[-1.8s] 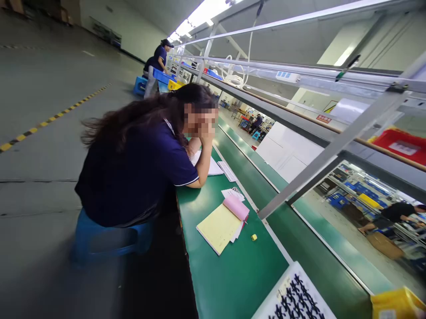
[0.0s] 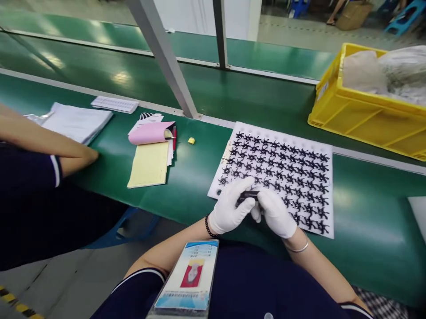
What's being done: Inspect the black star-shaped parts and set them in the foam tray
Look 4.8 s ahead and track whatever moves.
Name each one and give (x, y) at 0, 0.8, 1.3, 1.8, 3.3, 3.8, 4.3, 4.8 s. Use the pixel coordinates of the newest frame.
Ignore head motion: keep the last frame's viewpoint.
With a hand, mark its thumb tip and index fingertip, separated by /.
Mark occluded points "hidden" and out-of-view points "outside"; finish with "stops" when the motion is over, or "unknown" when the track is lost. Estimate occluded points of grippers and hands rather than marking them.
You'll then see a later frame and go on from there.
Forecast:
small black plastic piece: (249, 195) (261, 193) (260, 188) (262, 190) (258, 197) (261, 196) (247, 191) (251, 192)
left hand: (253, 200)/(253, 179) (262, 191)/(262, 177) (260, 192)/(261, 176) (264, 194)/(261, 181) (257, 196)/(263, 189) unknown
right hand: (257, 192)/(254, 209) (269, 199)/(267, 182) (271, 190)/(268, 177) (262, 194)/(270, 181) (249, 198)/(253, 192) (247, 194)/(250, 184) (259, 185)/(257, 186) (261, 185)/(258, 183)

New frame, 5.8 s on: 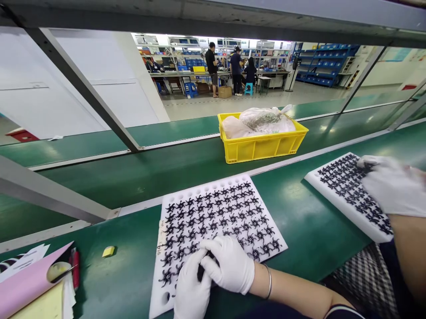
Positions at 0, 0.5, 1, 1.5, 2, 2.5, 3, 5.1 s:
small black plastic piece: (203, 268) (207, 272) (208, 276) (207, 274) (211, 271) (207, 270) (201, 273) (203, 269)
left hand: (206, 261)/(206, 250) (213, 266)/(214, 259) (215, 269)/(213, 259) (209, 271)/(212, 260) (209, 267)/(215, 261) (208, 263)/(212, 257) (203, 265)/(209, 256) unknown

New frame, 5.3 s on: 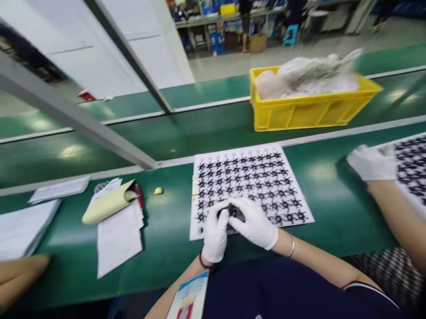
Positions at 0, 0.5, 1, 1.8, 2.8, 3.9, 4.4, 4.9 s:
small black plastic piece: (232, 211) (233, 211) (233, 213) (231, 209) (232, 216) hidden hidden (237, 226)
left hand: (224, 210)/(226, 205) (227, 213)/(233, 201) (240, 216)/(232, 199) (228, 212)/(225, 194) (233, 216)/(230, 203) unknown
right hand: (231, 215)/(228, 202) (238, 212)/(234, 202) (240, 212)/(231, 201) (234, 210)/(232, 205) (234, 219)/(232, 206) (346, 164)/(327, 161) outside (251, 214)/(242, 201)

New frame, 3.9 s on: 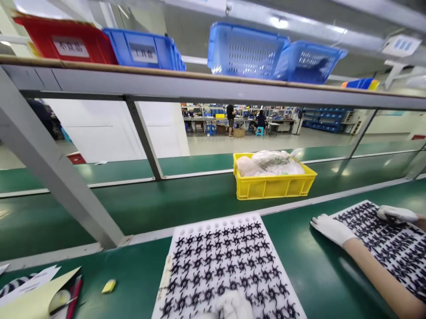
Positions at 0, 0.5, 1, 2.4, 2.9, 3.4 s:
small black plastic piece: hidden hidden outside (149, 291) outside outside
right hand: (307, 235)/(295, 232) (357, 181)/(348, 188) (234, 309)/(224, 289) outside outside outside

